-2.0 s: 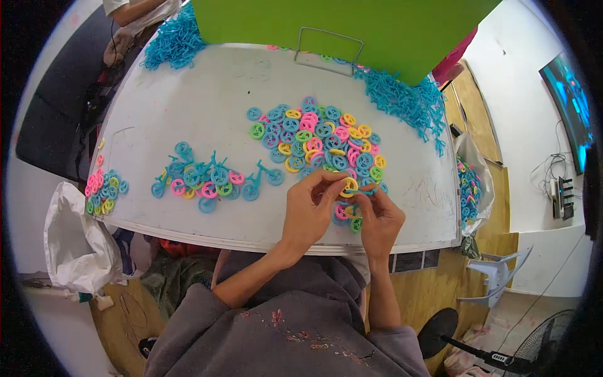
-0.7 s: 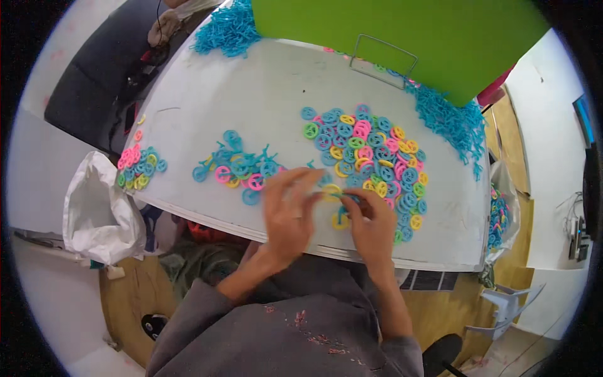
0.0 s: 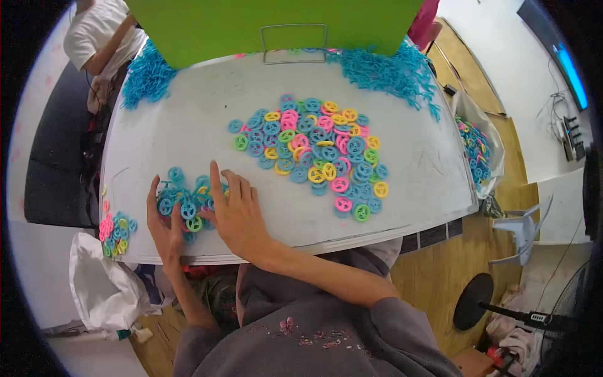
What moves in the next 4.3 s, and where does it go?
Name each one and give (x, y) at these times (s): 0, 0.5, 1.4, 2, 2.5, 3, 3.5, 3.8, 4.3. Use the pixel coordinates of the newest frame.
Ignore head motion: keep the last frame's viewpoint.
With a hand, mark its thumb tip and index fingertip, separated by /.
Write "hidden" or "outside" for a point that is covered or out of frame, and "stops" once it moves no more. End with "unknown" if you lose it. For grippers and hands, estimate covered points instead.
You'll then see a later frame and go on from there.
blue toy bicycle frame: hidden (422, 105) (347, 170) (350, 183) (371, 177) (349, 176) (343, 183) (348, 174) (346, 184)
yellow toy wheel: hidden hidden hidden hidden hidden (316, 171) (316, 181) (327, 176) (329, 180)
left hand: (177, 205)/(161, 180) (189, 216)/(186, 204) (333, 183)/(336, 165) (338, 184)/(338, 180) (305, 167)/(298, 160) (315, 172)/(311, 163) (321, 180)/(326, 173) (326, 179)/(328, 162) (321, 181)/(325, 167)
right hand: (206, 210)/(217, 166) (417, 101)/(424, 98) (353, 167)/(350, 163) (351, 190)/(353, 174) (367, 181)/(363, 169) (347, 181)/(350, 172) (338, 192)/(343, 179) (342, 184)/(347, 169) (339, 189)/(344, 177)

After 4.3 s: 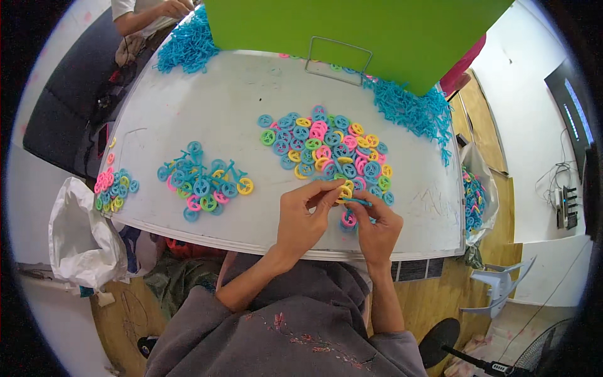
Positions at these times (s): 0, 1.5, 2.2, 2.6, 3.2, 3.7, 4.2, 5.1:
blue toy bicycle frame: (356, 201) (354, 201) (391, 202) (377, 202) (364, 203) (365, 200) stops
yellow toy wheel: (344, 193) (339, 195) (383, 212) (387, 214) (376, 214) hidden hidden hidden
left hand: (337, 192)/(342, 181) (331, 189)/(340, 182) (348, 181)/(352, 166) (342, 184)/(344, 184) (340, 184)/(341, 187) (343, 186)/(342, 185) (342, 188)/(344, 190) (340, 194)/(346, 183)
right hand: (348, 203)/(355, 194) (347, 201)/(350, 194) (384, 209)/(386, 198) (370, 207)/(375, 197) (361, 206)/(364, 202) (357, 204)/(360, 202) (360, 199)/(359, 198) (360, 200)/(364, 200)

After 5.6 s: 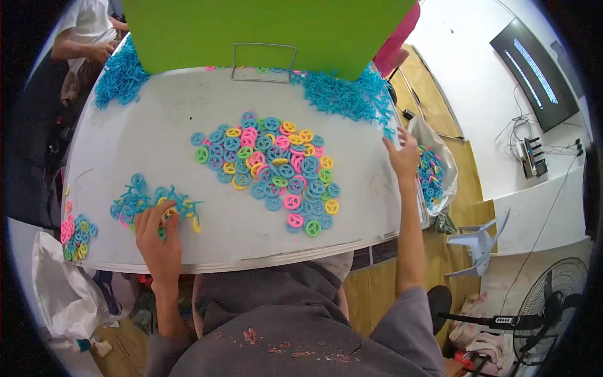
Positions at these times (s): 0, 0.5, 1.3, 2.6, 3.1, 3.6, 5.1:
yellow toy wheel: (167, 206) (161, 218) stops
blue toy bicycle frame: (390, 133) (344, 188) (276, 223) (285, 204) (287, 203) (285, 205) (277, 226)
blue toy wheel: hidden hidden hidden (267, 201) (271, 201) (270, 205) (281, 232)
left hand: (171, 216)/(169, 201) (238, 226)/(227, 201) (266, 227)/(271, 205) (256, 198)/(261, 189) (268, 206)/(270, 195) (263, 204)/(267, 203) (272, 196)/(279, 192)
right hand: (394, 134)/(401, 131) (358, 192)/(351, 193) (284, 227)/(287, 215) (281, 207)/(287, 196) (287, 205)/(291, 198) (282, 210)/(286, 201) (292, 222)/(287, 201)

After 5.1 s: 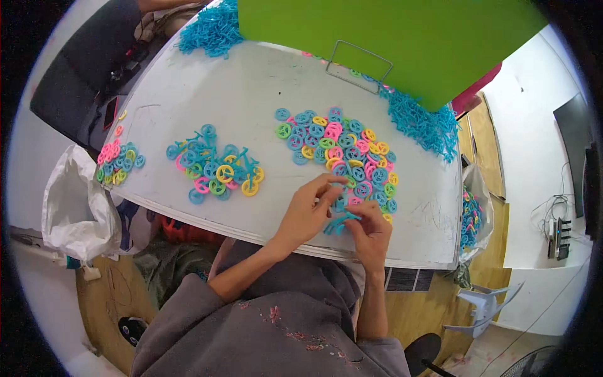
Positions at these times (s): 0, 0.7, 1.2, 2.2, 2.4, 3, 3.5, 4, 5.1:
blue toy bicycle frame: (344, 220) (363, 205) (359, 202) (356, 205) (359, 203) (361, 200) (366, 201) (349, 203) (239, 162)
blue toy wheel: (334, 227) (351, 207) hidden hidden hidden hidden hidden hidden hidden
blue toy wheel: hidden (336, 190) (337, 197) (333, 197) (342, 200) (346, 199) (351, 198) (329, 199) hidden
yellow toy wheel: (303, 237) (303, 237) (303, 237) (303, 237) hidden hidden hidden hidden (301, 218)
left hand: (342, 192)/(347, 190) (330, 196)/(337, 183) (335, 195)/(337, 192) (328, 193)/(328, 192) (332, 194)/(334, 193) (331, 195)/(341, 190) (336, 194)/(344, 191) (326, 203)/(335, 189) (298, 228)/(304, 210)
right hand: (347, 222)/(350, 201) (365, 207)/(370, 201) (361, 204)/(364, 198) (352, 209)/(354, 206) (356, 206)/(357, 204) (361, 198)/(354, 201) (363, 202)/(361, 206) (347, 208)/(351, 199) (442, 150)/(446, 146)

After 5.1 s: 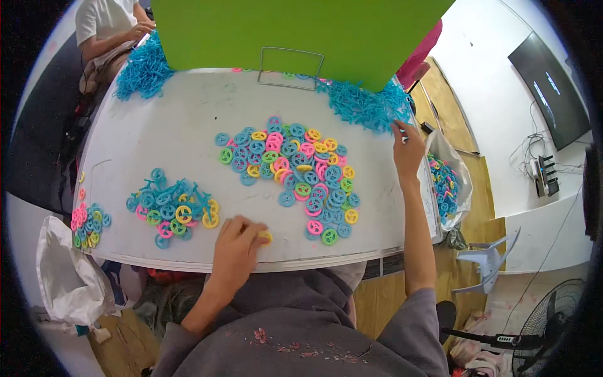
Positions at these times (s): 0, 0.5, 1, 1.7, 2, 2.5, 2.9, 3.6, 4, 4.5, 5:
blue toy bicycle frame: (399, 127) (326, 200) (335, 204) (309, 222) (308, 214) (312, 211) (315, 211) (341, 195) (336, 207) (324, 211) (317, 202)
yellow toy wheel: (265, 237) (254, 216) (263, 217) (278, 215) (284, 212) (290, 212) (292, 210) (339, 216) (336, 220) (332, 224) hidden
yellow toy wheel: hidden hidden (253, 171) (253, 171) (253, 171) (253, 171) (253, 171) hidden hidden (293, 205) (289, 205)
left hand: (266, 247)/(265, 229) (309, 204)/(310, 184) (263, 204)/(258, 193) (277, 210)/(277, 209) (284, 211)/(284, 210) (278, 210)/(286, 201) (281, 210)/(287, 202) (261, 187)/(260, 170) (251, 168)/(252, 161) (293, 202)/(297, 201) (289, 203)/(290, 199)
right hand: (395, 128)/(398, 123) (330, 207)/(328, 191) (320, 210)/(322, 201) (307, 222)/(301, 216) (301, 220)/(303, 212) (302, 211)/(303, 212) (305, 212)/(309, 209) (331, 194)/(332, 179) (317, 203)/(316, 200) (308, 210)/(313, 197) (307, 208)/(313, 192)

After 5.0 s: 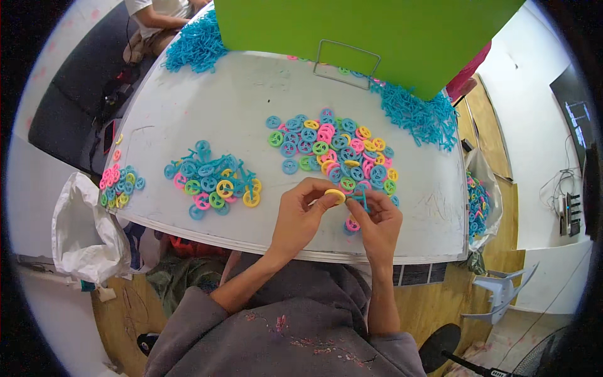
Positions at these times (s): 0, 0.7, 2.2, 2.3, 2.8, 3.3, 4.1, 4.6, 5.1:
blue toy bicycle frame: (360, 198) (351, 204) (337, 209) (336, 209) (339, 208) (314, 206) (225, 164) stops
yellow toy wheel: hidden hidden (332, 222) (331, 223) (333, 221) (300, 225) (246, 199) (213, 182) (213, 182)
yellow toy wheel: (334, 196) (333, 197) (331, 198) (331, 197) (327, 197) (304, 193) (210, 159) stops
blue toy bicycle frame: hidden hidden hidden hidden hidden hidden (427, 136) (363, 197) (372, 212)
left hand: (334, 195)/(336, 191) (331, 197)/(332, 195) (321, 194)/(333, 185) (320, 194)/(330, 185) (324, 186)/(333, 183) (303, 204)/(304, 185) (244, 176)/(243, 163) (348, 203)/(351, 189) (328, 190)/(326, 176)
right hand: (349, 203)/(358, 188) (340, 207)/(348, 200) (334, 208)/(338, 201) (334, 204)/(337, 198) (340, 213)/(343, 197) (325, 214)/(320, 198) (432, 141)/(431, 142) (377, 203)/(367, 202) (363, 215)/(368, 208)

